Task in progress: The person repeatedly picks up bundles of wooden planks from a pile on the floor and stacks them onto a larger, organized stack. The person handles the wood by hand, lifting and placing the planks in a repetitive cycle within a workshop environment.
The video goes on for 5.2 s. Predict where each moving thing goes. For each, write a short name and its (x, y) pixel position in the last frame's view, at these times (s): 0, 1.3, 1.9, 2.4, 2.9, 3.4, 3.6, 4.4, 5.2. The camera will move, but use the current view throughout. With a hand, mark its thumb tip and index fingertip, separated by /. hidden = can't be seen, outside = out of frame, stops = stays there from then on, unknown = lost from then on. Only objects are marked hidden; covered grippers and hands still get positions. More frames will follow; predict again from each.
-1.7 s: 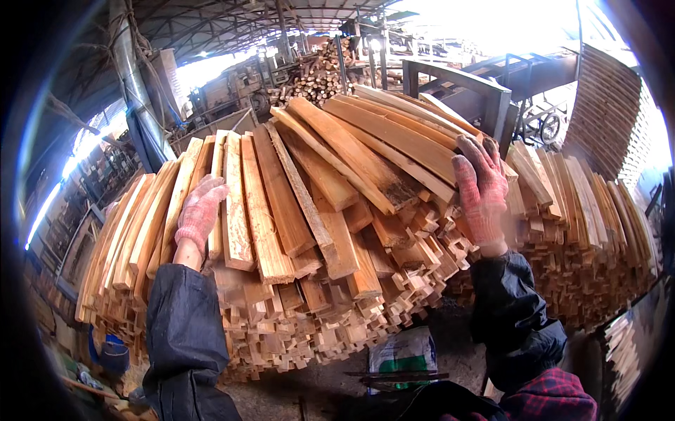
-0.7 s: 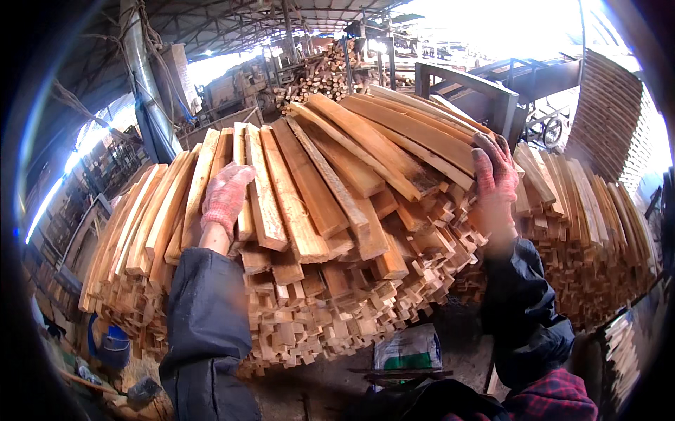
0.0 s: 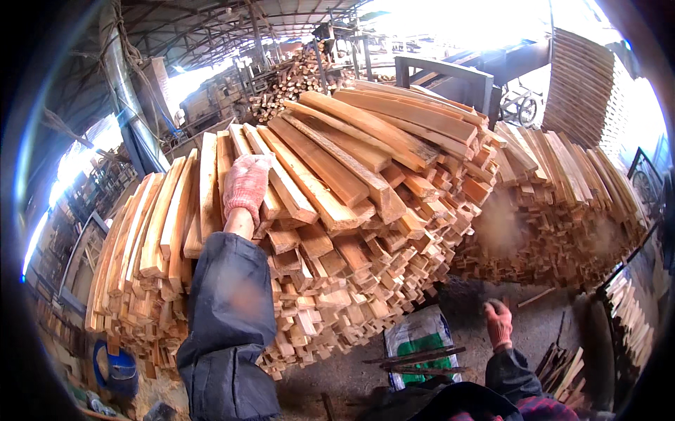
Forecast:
long wooden plank: hidden hidden outside outside outside outside outside outside (462, 404)
left hand: (277, 156)/(274, 158) (430, 357)/(429, 359) (453, 389)/(450, 390) (423, 408)/(421, 406) outside outside outside outside (453, 409)/(453, 411)
right hand: (491, 305)/(494, 301) (471, 415)/(470, 418) outside outside outside outside outside outside (435, 418)/(436, 417)

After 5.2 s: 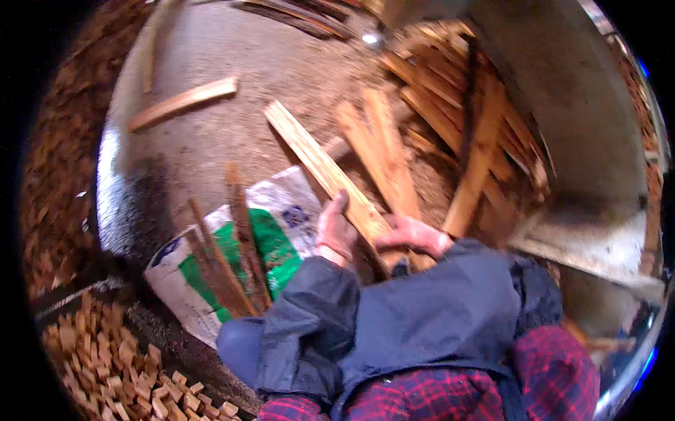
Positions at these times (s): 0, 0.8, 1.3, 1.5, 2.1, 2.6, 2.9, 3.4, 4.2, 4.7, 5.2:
short pale wooden plank: (392, 153) (392, 153) (388, 164) (384, 163) outside outside outside stops
tan wooden plank: (364, 153) (364, 153) (364, 153) (364, 153) (364, 153) (355, 186) (374, 192) stops
long wooden plank: (327, 174) (289, 174) (296, 195) (294, 191) (300, 181) (299, 183) (338, 180) (326, 167) (340, 100) stops
wide plank with a knot: (478, 153) (478, 153) (478, 153) (478, 153) (478, 153) (478, 153) (478, 153) (474, 140) (469, 149) (365, 165) (349, 162)
thin strip with dark bark: (467, 105) (467, 105) (467, 105) (467, 105) (467, 105) (467, 105) (475, 105) (448, 135) (237, 249) (260, 232) (260, 232)
left hand: (340, 195)/(348, 191) (311, 204)/(311, 193) (311, 225)/(310, 217) (320, 224)/(320, 213) (329, 222)/(324, 218) (335, 215)/(321, 212) (365, 223)/(336, 212) (366, 197)/(346, 190) (244, 218)/(221, 219) (353, 192)/(337, 196) (332, 178)/(323, 186)
right hand: (372, 245)/(368, 230) (368, 249)/(355, 234) (382, 211)/(403, 177) (383, 212)/(410, 181) outside (368, 203)/(378, 182) (448, 167)/(477, 161) (449, 192)/(449, 185) (448, 184)/(470, 176) (443, 153)/(470, 127) (456, 154)/(470, 140)

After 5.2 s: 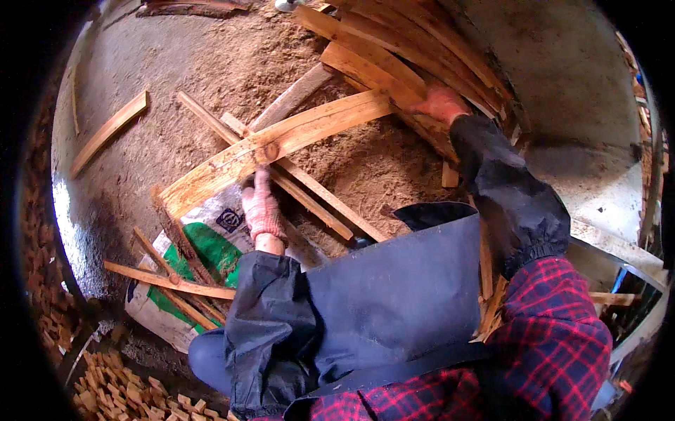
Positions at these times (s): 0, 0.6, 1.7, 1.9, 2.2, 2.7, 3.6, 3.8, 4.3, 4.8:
wide plank with a knot: (272, 145) (222, 172) (298, 195) (305, 196) (301, 196) (301, 195) hidden hidden hidden hidden
bundle of wooden planks: hidden hidden (301, 151) (312, 152) (305, 154) (304, 155) (292, 167) (304, 164) (296, 167) (291, 163)
left hand: (259, 167)/(258, 174) (161, 187)/(174, 170) (288, 181)/(289, 182) (293, 179)/(291, 182) (289, 179)/(285, 183) (277, 185)/(290, 177) (294, 209)/(280, 194) (266, 189)/(285, 175) (260, 195)/(277, 182) (296, 211)/(268, 195)
right hand: (408, 104)/(423, 84) (390, 135)/(415, 95) (396, 73)/(418, 46) (410, 59)/(420, 39) (413, 57)/(422, 39) (371, 109)/(379, 74) (394, 70)/(403, 55) (369, 107)/(375, 73) (376, 139)/(383, 125) (420, 49)/(435, 28)

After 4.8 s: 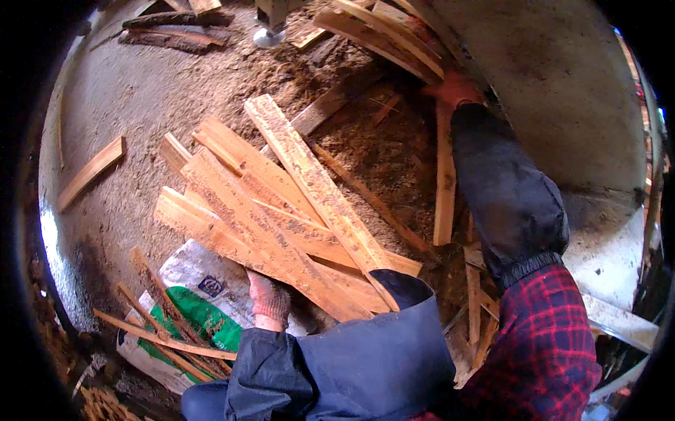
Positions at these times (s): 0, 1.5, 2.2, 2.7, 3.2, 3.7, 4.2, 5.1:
bundle of wooden planks: (283, 216) (293, 201) (300, 199) (307, 194) (309, 201) (298, 198) (301, 191) (289, 229)
bunch of bark-edged strips: hidden hidden (446, 94) (446, 94) (446, 94) (406, 97) (374, 101) (169, 321)
left hand: (287, 268)/(258, 250) (246, 251)/(264, 231) (291, 259)/(281, 236) (299, 264)/(283, 239) (286, 264)/(272, 241) (256, 259)/(271, 244) (291, 256)/(274, 242) (96, 352)/(101, 298)
right hand: (429, 88)/(447, 62) (374, 162)/(397, 140) (437, 165)/(450, 162) (409, 250)/(426, 219) (420, 149)/(428, 130) (427, 100)/(433, 77) (413, 132)/(419, 115) (272, 162)/(264, 100)

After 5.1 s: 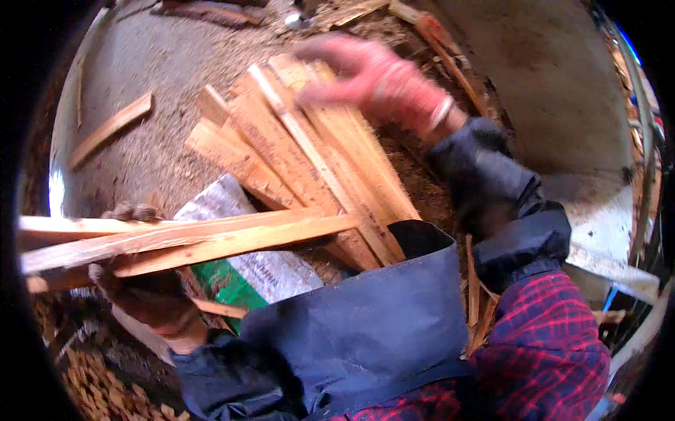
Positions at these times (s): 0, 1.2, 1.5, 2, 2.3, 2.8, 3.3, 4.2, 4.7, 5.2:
bundle of wooden planks: (308, 160) (308, 160) (313, 165) (315, 165) (298, 177) (303, 174) (309, 173) (307, 176) (306, 183) (298, 181)
bunch of bark-edged strips: (179, 244) (185, 250) (188, 268) (182, 269) stops
left hand: (90, 274)/(112, 214) (197, 228)/(193, 207) (173, 261)/(158, 268) (268, 216)/(279, 211) (254, 219)/(274, 208) (264, 222)/(284, 210) (265, 221)/(286, 209) (273, 222)/(287, 216) (286, 220)/(291, 212) (289, 224)/(293, 214)
right hand: (303, 99)/(298, 58) (223, 274)/(223, 239) (366, 132)/(380, 125) (357, 137)/(353, 137) (338, 156)/(333, 153) (352, 149)/(341, 154) (356, 149)/(350, 153) (387, 89)/(413, 81) (358, 150)/(355, 153) (353, 163)/(340, 161)

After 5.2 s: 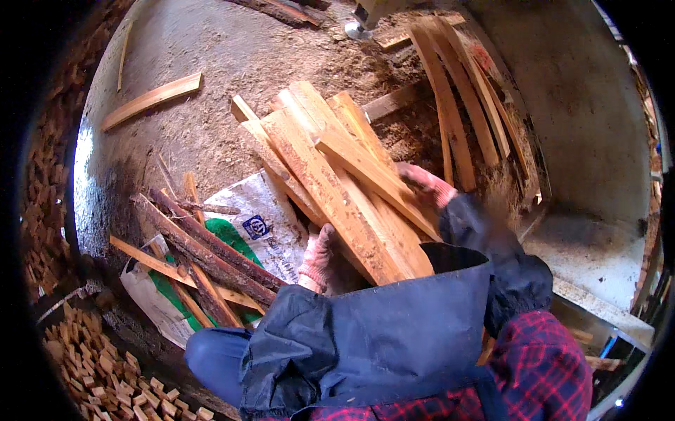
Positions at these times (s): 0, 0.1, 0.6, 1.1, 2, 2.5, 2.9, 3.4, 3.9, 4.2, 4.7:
bundle of wooden planks: (343, 187) (337, 189) (336, 190) (337, 191) (317, 198) hidden hidden hidden hidden hidden hidden
left hand: (327, 226)/(330, 217) (322, 226)/(336, 223) (346, 232)/(345, 222) (338, 230)/(333, 215) (352, 246)/(353, 240) outside/(425, 404) unknown
right hand: (398, 180)/(385, 175) (391, 204)/(376, 176) (400, 184)/(377, 175) (396, 187)/(376, 184) (377, 186)/(363, 188) unknown

